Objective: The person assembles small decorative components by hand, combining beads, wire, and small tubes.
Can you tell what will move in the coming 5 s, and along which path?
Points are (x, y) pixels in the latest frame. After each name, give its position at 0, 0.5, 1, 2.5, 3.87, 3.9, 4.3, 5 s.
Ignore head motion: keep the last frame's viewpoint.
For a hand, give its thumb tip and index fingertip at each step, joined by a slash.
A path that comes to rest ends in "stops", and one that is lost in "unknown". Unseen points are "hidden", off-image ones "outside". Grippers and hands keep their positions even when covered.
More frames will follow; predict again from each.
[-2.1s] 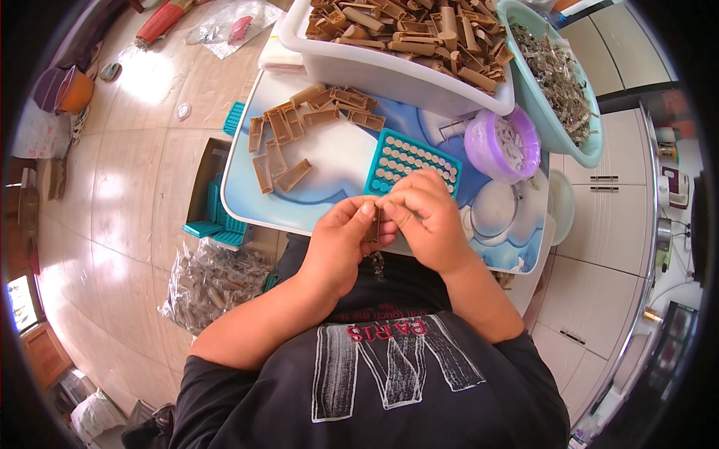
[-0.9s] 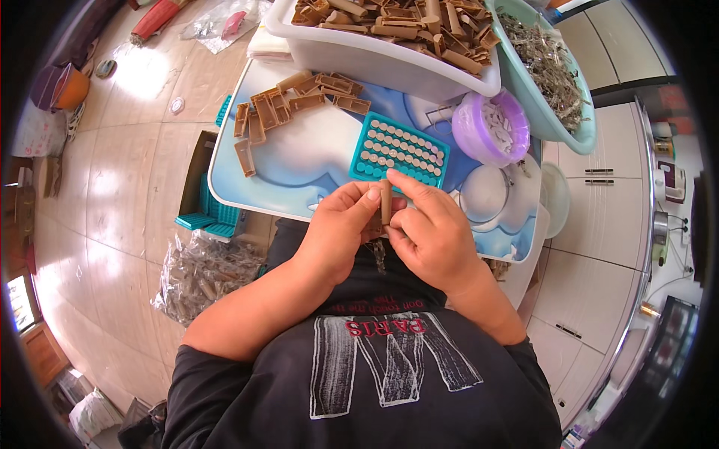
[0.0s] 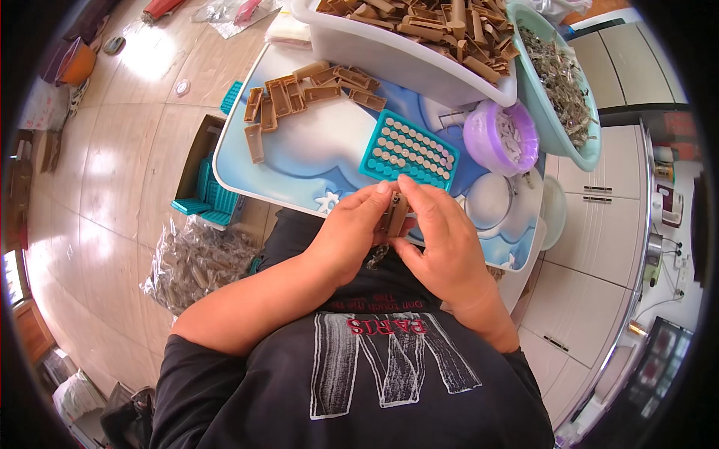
brown plastic half-tube shell: (386, 216) (393, 219) (399, 214) (400, 224) (395, 213) (395, 214) (401, 212) (401, 220)
small LED wire string: (377, 256) (379, 256) hidden (385, 255) (388, 247) (387, 247) (401, 259) (394, 265)
small white plastic tab: hidden hidden hidden hidden (452, 201) (450, 198) (423, 207) (419, 210)
left hand: (383, 183)/(408, 189) (401, 198)/(409, 182) (405, 229)/(410, 195) (406, 208)/(408, 205) (394, 193)/(407, 193) (395, 192)/(408, 193) (394, 187)/(415, 192) (400, 194)/(421, 207)
right hand: (404, 237)/(405, 180) (404, 232)/(409, 176) (410, 229)/(421, 190) (501, 128)/(503, 124) (467, 195)/(467, 194) (457, 199)/(457, 198) (428, 213)/(426, 199) (425, 219)/(425, 201)

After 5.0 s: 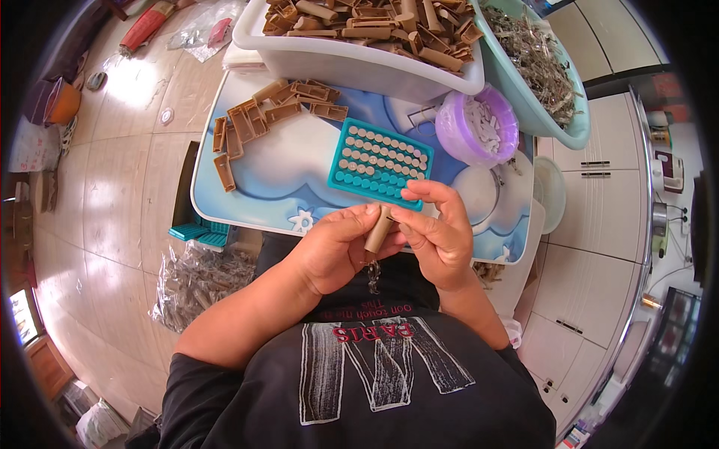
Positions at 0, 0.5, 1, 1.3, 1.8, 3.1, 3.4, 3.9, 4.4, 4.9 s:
brown plastic half-tube shell: (376, 229) (377, 229) (377, 230) (379, 229) (382, 231) (384, 232) (385, 230) (384, 259) (389, 281) (420, 263)
brown plastic half-tube cover: (380, 228) (380, 229) (380, 230) (382, 228) (386, 230) (386, 230) (388, 229) (385, 259) (391, 279) (421, 262)
small white plastic tab: (392, 218) hidden hidden hidden (400, 223) hidden hidden (377, 273) (382, 287) (413, 274)
left hand: (371, 203)/(396, 213) (371, 204)/(396, 213) (374, 204)/(398, 215) (373, 204)/(397, 213) (377, 207)/(403, 216) (377, 209)/(397, 211) (383, 206)/(401, 211) (403, 221)/(408, 227) (401, 237)/(409, 246) (398, 218)/(417, 223)
right hand: (401, 226)/(396, 208) (400, 228)/(393, 211) (402, 228)/(395, 209) (404, 225)/(396, 209) (401, 227)/(406, 214) (403, 222)/(410, 221) (400, 221)/(407, 218) (439, 234)/(435, 229) (393, 291)/(403, 266) (409, 278)/(420, 248)

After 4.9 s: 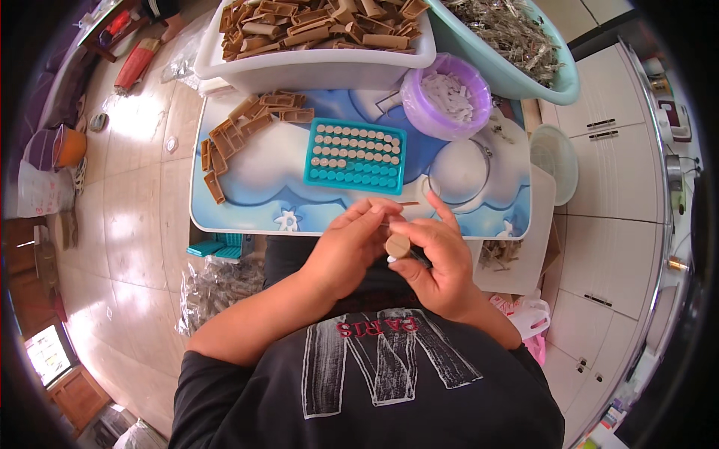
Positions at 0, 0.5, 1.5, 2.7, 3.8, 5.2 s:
brown plastic half-tube shell: (397, 247) (396, 241) hidden (341, 220) (348, 234) (354, 230)
small LED wire string: hidden hidden hidden (517, 189) (394, 249) (364, 255)
left hand: (374, 206)/(396, 208) (389, 250)/(396, 221) (297, 118)/(300, 106) (348, 203)/(358, 193) (352, 205)/(377, 214) (350, 204)/(369, 193)
right hand: (388, 263)/(394, 231) (396, 258)/(409, 230) (527, 249)/(524, 248) (519, 190)/(526, 182) (395, 223)/(401, 215) (368, 213)/(375, 208)

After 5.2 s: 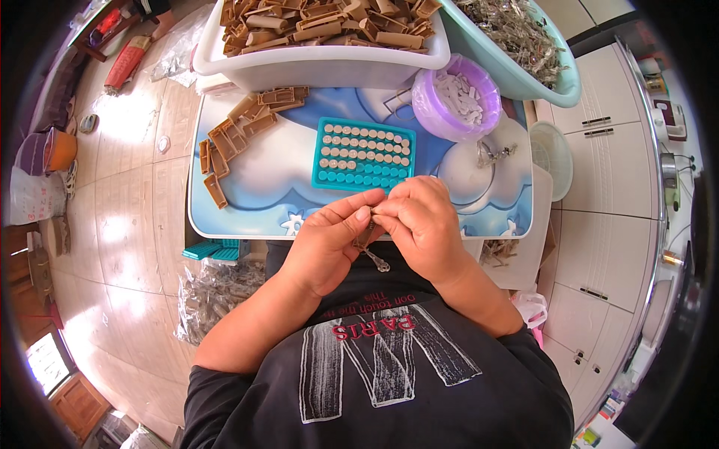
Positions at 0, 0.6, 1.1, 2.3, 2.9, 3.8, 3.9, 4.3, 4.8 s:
brown plastic half-tube shell: (365, 232) (361, 212) (350, 206) (353, 206) (352, 204) (353, 204) (351, 206) hidden hidden
small LED wire string: (376, 258) hidden hidden hidden hidden hidden hidden hidden (354, 272)
left hand: (362, 207)/(379, 194) (352, 197)/(358, 178) (341, 186)/(346, 168) (340, 187)/(345, 173) (339, 186)/(344, 172) (341, 192)/(344, 179) (340, 191)/(344, 180) (344, 194)/(346, 180) (367, 214)/(361, 185)
right hand: (380, 215)/(388, 210) (366, 233)/(371, 218) (367, 238)/(374, 226) (366, 239)/(367, 223) (367, 230)/(369, 226) (361, 236)/(358, 226) (359, 237)/(358, 223) (361, 239)/(361, 216) (382, 223)/(383, 217)

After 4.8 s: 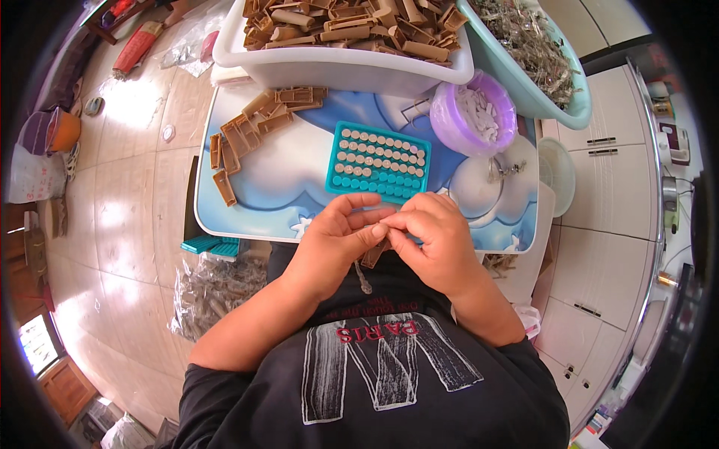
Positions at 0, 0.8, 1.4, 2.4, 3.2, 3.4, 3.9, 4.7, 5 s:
brown plastic half-tube cover: hidden (306, 106) (306, 106) (306, 106) (306, 106) (306, 106) (306, 106) (302, 122) (365, 204)
small LED wire string: (363, 278) (358, 258) (364, 254) (364, 253) (365, 252) (365, 252) (359, 256) (376, 250) (384, 245)
stack of button batteries: (357, 171) (368, 179) (354, 197) (350, 195) (351, 193) hidden hidden hidden hidden
left hand: (380, 222)/(373, 192) (345, 200)/(357, 184) (343, 196)/(355, 182) (340, 196)/(349, 187) (341, 194)/(350, 186) (343, 196)/(352, 188) (338, 190)/(349, 191) (347, 192)/(357, 189) (343, 188)/(354, 182)
right hand: (393, 232)/(396, 226) (375, 184)/(381, 177) (366, 192)/(372, 183) (363, 198)/(361, 186) (364, 192)/(370, 185) (366, 197)/(368, 190) (368, 175)/(359, 155) (318, 130)/(314, 126) (375, 203)/(370, 184)

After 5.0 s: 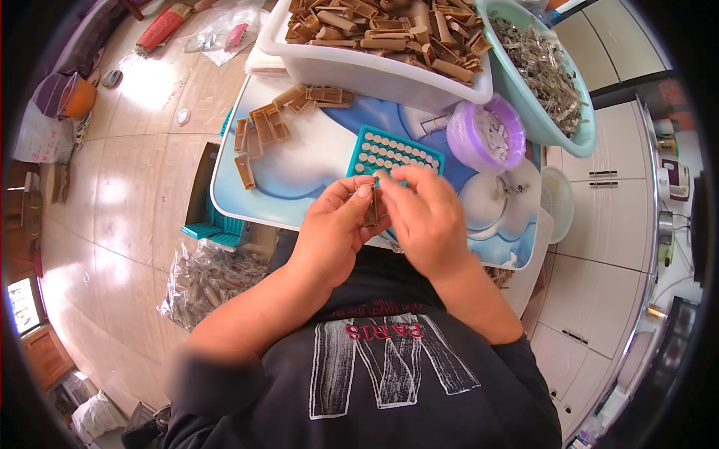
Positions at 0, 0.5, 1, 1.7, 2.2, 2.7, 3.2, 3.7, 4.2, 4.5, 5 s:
brown plastic half-tube cover: (381, 202) (431, 235) (392, 266) (390, 265) (396, 262) (413, 235) (399, 231) (405, 230) (431, 235) (438, 219) (418, 228)
small LED wire string: (393, 244) (402, 246) (381, 255) (383, 263) (384, 269) (389, 270) (386, 273) hidden hidden hidden hidden
left hand: (362, 185)/(372, 182) (384, 192)/(393, 190) (394, 196)/(398, 185) (398, 198)/(401, 191) (396, 197)/(403, 197) (393, 201)/(403, 199) (385, 194)/(414, 212) (407, 246)/(404, 184) (412, 259)/(412, 227) (416, 242)/(406, 212) (403, 235)/(404, 210)
right hand: (390, 202)/(388, 184) (414, 261)/(433, 207) (390, 295)/(387, 238) (402, 284)/(382, 248) (396, 285)/(381, 246) (397, 262)/(431, 202) (388, 259)/(407, 205) (405, 254)/(420, 211) (443, 244)/(441, 218) (438, 231)/(426, 205) (418, 245)/(427, 218)

